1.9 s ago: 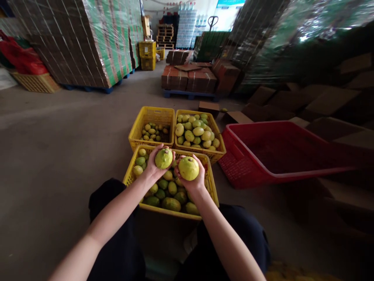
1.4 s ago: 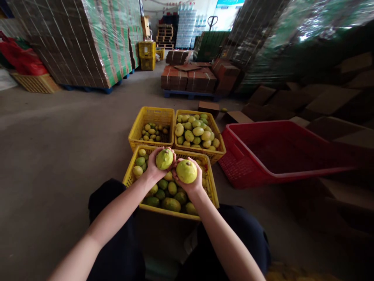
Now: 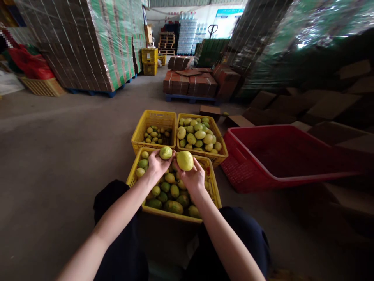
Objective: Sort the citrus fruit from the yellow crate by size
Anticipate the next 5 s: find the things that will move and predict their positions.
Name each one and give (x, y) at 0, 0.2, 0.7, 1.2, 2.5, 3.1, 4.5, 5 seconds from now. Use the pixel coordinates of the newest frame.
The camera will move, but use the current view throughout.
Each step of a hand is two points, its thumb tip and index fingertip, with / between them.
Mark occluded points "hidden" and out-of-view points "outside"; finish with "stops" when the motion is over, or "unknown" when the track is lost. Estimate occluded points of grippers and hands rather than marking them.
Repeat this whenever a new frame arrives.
small yellow-green lemon: (166, 153) (165, 151) (164, 155) (167, 144) (171, 152) (165, 160) (164, 131) hidden
large yellow-green lemon: (185, 161) (188, 160) (185, 161) (193, 153) (188, 155) (181, 160) (207, 171) (229, 179)
left hand: (160, 149)/(166, 144) (162, 148)/(166, 143) (161, 153)/(170, 154) (170, 148)/(165, 141) (162, 157)/(166, 148) (160, 153)/(167, 151) (159, 135)/(160, 139) (138, 163)/(135, 165)
right hand: (191, 157)/(188, 153) (195, 155)/(191, 154) (189, 155)/(184, 156) (188, 157)/(200, 148) (194, 155)/(191, 153) (188, 157)/(185, 153) (210, 161)/(202, 165) (228, 168)/(228, 170)

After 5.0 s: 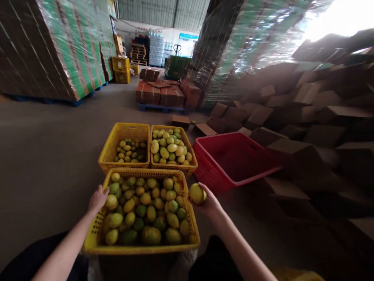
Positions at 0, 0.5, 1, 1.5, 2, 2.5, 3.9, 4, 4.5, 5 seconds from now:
large yellow-green lemon: (197, 194) (189, 156) (190, 159) stops
oval pale yellow lemon: (155, 146) (155, 146) (154, 144) (176, 135) (185, 141) stops
large yellow lemon: hidden hidden hidden hidden hidden hidden (168, 182) (166, 182) (164, 190) (157, 201)
small yellow-green lemon: hidden hidden hidden hidden hidden hidden hidden (138, 201) (142, 179) (140, 194)
right hand: (196, 181)/(196, 184) (185, 159)/(193, 156) (152, 149)/(156, 142) (171, 141)/(178, 131) (187, 144)/(186, 141) (146, 197)/(141, 193) (170, 170)/(169, 172) (167, 170)/(167, 172) (168, 175)/(162, 178) (162, 189)/(155, 190)

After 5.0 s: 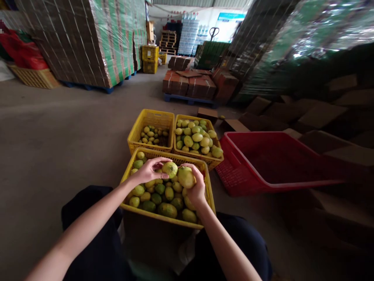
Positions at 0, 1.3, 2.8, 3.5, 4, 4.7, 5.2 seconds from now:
large yellow lemon: (186, 177) (181, 170) (189, 163) (188, 163) (180, 162) (177, 168) (177, 164)
small yellow-green lemon: (169, 169) (165, 164) (170, 160) (169, 156) (162, 158) stops
left hand: (171, 177)/(172, 162) (161, 151)/(167, 167) (175, 169)/(171, 152) (165, 154)/(163, 153) (158, 151)/(164, 152) (159, 150)/(164, 153) (163, 153)/(165, 155)
right hand: (191, 167)/(184, 167) (188, 160)/(177, 170) (179, 171)/(194, 157) (182, 173)/(196, 161) (186, 166)/(186, 162) (181, 173)/(178, 164) (185, 169)/(181, 163)

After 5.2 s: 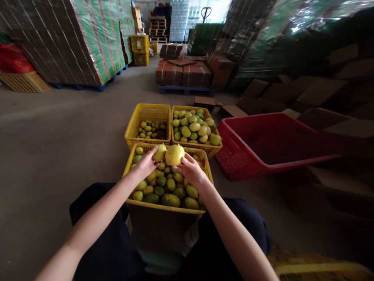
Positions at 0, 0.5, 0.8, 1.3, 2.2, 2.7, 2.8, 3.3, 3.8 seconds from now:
large yellow lemon: (174, 155) (180, 161) (180, 161) (187, 159) (186, 160) (189, 165) (189, 167) (189, 169) (191, 161)
small yellow-green lemon: (160, 153) (162, 157) (163, 156) (160, 159) (164, 154) (167, 158) (168, 160) (166, 162) (165, 157)
left hand: (160, 146)/(162, 148) (172, 162)/(168, 154) (169, 169)/(169, 147) (165, 148)/(169, 154) (162, 150)/(169, 149) (168, 141)/(168, 146) (170, 142)/(170, 152) (164, 146)/(169, 152) (163, 146)/(167, 143)
right hand: (182, 159)/(178, 154) (174, 162)/(174, 156) (169, 167)/(180, 151) (187, 154)/(186, 146) (190, 151)/(186, 153) (195, 148)/(187, 153) (194, 149)/(187, 155) (192, 152)/(183, 157) (196, 151)/(188, 148)

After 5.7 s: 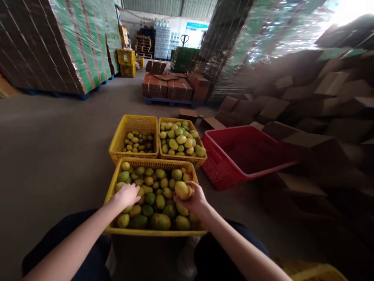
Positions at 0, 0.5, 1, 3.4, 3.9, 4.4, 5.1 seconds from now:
large yellow lemon: (183, 190) (210, 136) (198, 140) stops
left hand: (139, 196)/(137, 191) (142, 184)/(144, 181) (142, 183)/(142, 179) (157, 194)/(158, 191) (155, 196)/(155, 191) (154, 196)/(155, 195) (141, 196)/(139, 190)
right hand: (185, 181)/(183, 182) (208, 136)/(210, 134) unknown

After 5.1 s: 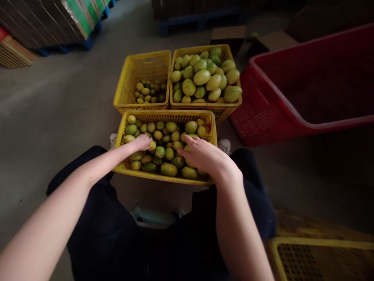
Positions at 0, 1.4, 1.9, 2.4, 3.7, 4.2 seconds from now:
large blemished yellow lemon: hidden (186, 126) (172, 123) (149, 134) (160, 134) (160, 132)
small pale green lemon: hidden (167, 147) (141, 116) hidden (147, 125) (144, 125)
left hand: (150, 148)/(149, 143) (167, 154)/(168, 145) (136, 109)/(143, 111) unknown
right hand: (179, 149)/(181, 142) (195, 106)/(193, 112) (161, 120)/(172, 113) (138, 144)/(149, 120) (160, 119)/(155, 129) (157, 118)/(160, 125)

